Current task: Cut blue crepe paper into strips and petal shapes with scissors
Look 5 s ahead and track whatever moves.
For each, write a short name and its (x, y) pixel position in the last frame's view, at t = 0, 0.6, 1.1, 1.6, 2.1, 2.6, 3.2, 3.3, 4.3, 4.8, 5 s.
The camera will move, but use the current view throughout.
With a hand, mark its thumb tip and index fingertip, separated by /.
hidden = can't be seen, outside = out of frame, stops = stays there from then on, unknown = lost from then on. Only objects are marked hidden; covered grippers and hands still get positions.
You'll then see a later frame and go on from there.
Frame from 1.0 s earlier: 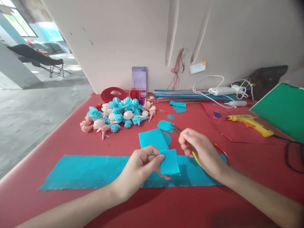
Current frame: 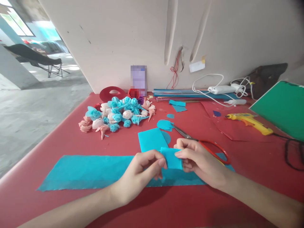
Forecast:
small folded blue crepe paper piece: (172, 158) (166, 166) (162, 157) (165, 167) (164, 163) (152, 136) (164, 116) (164, 117) (166, 116) (165, 117) (166, 120)
scissors with red and yellow handles: (194, 140) (194, 140) (194, 140) (194, 140) (195, 143) (208, 133) (188, 148) (188, 149) (191, 147) (187, 148) (187, 148)
left hand: (165, 157)/(163, 167) (176, 169)/(169, 187) (172, 160)/(166, 180) (172, 172)/(162, 199) (172, 167)/(165, 191) (160, 138)/(165, 157) (172, 119)/(168, 148) (173, 120)/(168, 150) (174, 119)/(167, 143) (170, 118)/(165, 140) (173, 121)/(163, 140)
right hand: (173, 151)/(187, 153) (168, 159)/(170, 156) (165, 167)/(166, 178) (175, 166)/(186, 174) (208, 155)/(197, 139) (199, 138)/(191, 133) (179, 154)/(172, 149) (180, 156)/(171, 151) (185, 150)/(185, 166) (181, 150)/(179, 165) (180, 152)/(174, 161)

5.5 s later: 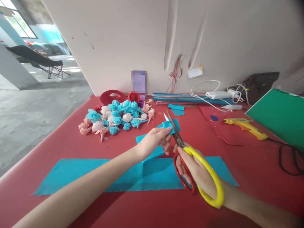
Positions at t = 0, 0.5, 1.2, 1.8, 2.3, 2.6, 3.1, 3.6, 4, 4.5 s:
small folded blue crepe paper piece: (168, 126) (167, 123) (170, 127) (169, 126) (170, 125) (170, 123) (168, 120) (167, 123) (168, 122) (161, 120)
scissors with red and yellow handles: (182, 145) (190, 131) (196, 159) (191, 156) (193, 155) (193, 155) (194, 156) (191, 156) (191, 153) (192, 139)
left hand: (175, 127)/(168, 141) (175, 125)/(177, 141) (177, 132)/(173, 157) (175, 129)/(169, 154) (176, 127)/(170, 153) (174, 126)/(169, 151) (172, 124)/(168, 145) (168, 125)/(158, 143) (168, 125)/(159, 141) (164, 124)/(151, 136)
right hand: (175, 146)/(177, 167) (180, 138)/(181, 137) (180, 167)/(175, 164) (179, 158)/(175, 165) (182, 157)/(180, 164) (182, 153)/(179, 163) (181, 153)/(180, 163) (178, 154)/(172, 160) (182, 153)/(179, 163) (182, 141)/(187, 161)

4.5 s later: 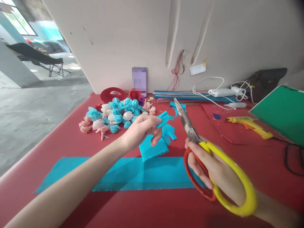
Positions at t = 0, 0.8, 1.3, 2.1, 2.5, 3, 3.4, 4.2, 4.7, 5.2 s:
small folded blue crepe paper piece: (163, 118) (182, 149) (185, 146) (182, 148) (180, 154) (152, 118) (153, 119) (176, 102) (165, 103) (158, 140)
scissors with red and yellow handles: (195, 139) (204, 124) (207, 123) (201, 124) (194, 126) (192, 132) (195, 127) (197, 122) (196, 122) (200, 122)
left hand: (166, 122)/(152, 134) (186, 137)/(192, 188) (188, 146)/(180, 153) (187, 154)/(182, 169) (186, 159)/(180, 174) (157, 118)/(165, 123) (161, 119)/(168, 124) (180, 105)/(182, 110) (169, 104)/(171, 109) (165, 140)/(162, 156)
right hand: (185, 140)/(190, 161) (187, 143)/(190, 129) (191, 132)/(193, 129) (190, 130)/(190, 130) (195, 142)/(190, 131) (204, 152)/(193, 146) (207, 146)/(192, 135) (196, 128)/(191, 124) (194, 128)/(190, 125) (192, 132)/(189, 126)

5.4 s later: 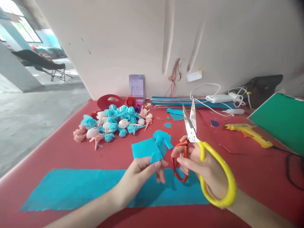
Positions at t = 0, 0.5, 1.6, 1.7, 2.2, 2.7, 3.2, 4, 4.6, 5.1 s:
small folded blue crepe paper piece: (155, 158) (167, 177) (147, 152) (145, 151) (150, 159) (153, 157) (153, 156) (149, 152) (150, 156) (149, 153)
scissors with red and yellow handles: (193, 139) (190, 155) (179, 177) (178, 179) (179, 190) (179, 189) (182, 191) (182, 187) (178, 186) (180, 183)
left hand: (164, 161)/(166, 178) (175, 184)/(184, 216) (156, 157)/(157, 177) (154, 155)/(155, 174) (160, 164)/(160, 192) (161, 163)/(162, 193) (161, 162)/(160, 194) (151, 152)/(143, 184) (154, 157)/(140, 184) (153, 154)/(143, 180)
right hand: (177, 155)/(180, 143) (170, 178)/(172, 159) unknown

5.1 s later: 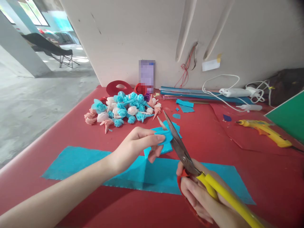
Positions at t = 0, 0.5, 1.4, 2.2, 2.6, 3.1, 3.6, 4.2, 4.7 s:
small folded blue crepe paper piece: (164, 137) (162, 135) (189, 111) (188, 113) (191, 110) (196, 107) (224, 130) (227, 126) (216, 98)
scissors with red and yellow handles: (192, 169) (194, 170) (209, 141) (210, 141) (209, 136) (231, 116) (270, 111) (278, 109) hidden
left hand: (167, 138)/(157, 161) (162, 132)/(151, 151) (190, 111)/(176, 119) (189, 116)/(178, 123) (191, 110)/(182, 119) (195, 105)/(187, 119) (211, 127)/(230, 122) (235, 136)/(227, 154) (226, 103)/(209, 126)
right hand: (174, 174)/(175, 178) (178, 174)/(177, 181) (198, 145)/(193, 144) (199, 142)/(200, 154) (199, 140)/(208, 159) (211, 125)/(212, 121) (230, 121)/(238, 116) (244, 123)/(237, 118) unknown

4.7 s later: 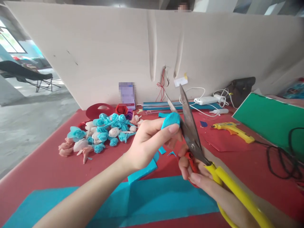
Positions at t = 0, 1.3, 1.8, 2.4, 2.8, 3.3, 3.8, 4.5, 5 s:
small folded blue crepe paper piece: (171, 122) (172, 127) (169, 127) (169, 127) (172, 123) (170, 119) (171, 119) (171, 121) (150, 104)
scissors with red and yellow handles: hidden (196, 159) (195, 159) (194, 159) (196, 155) (195, 153) (192, 155) (193, 152) (198, 145)
left hand: (178, 126)/(171, 147) (185, 133)/(170, 160) (181, 135)/(161, 156) (178, 135)/(161, 156) (177, 126)/(176, 148) (173, 122)/(169, 143) (171, 119)/(164, 141) (171, 122)/(161, 141) (153, 108)/(155, 123)

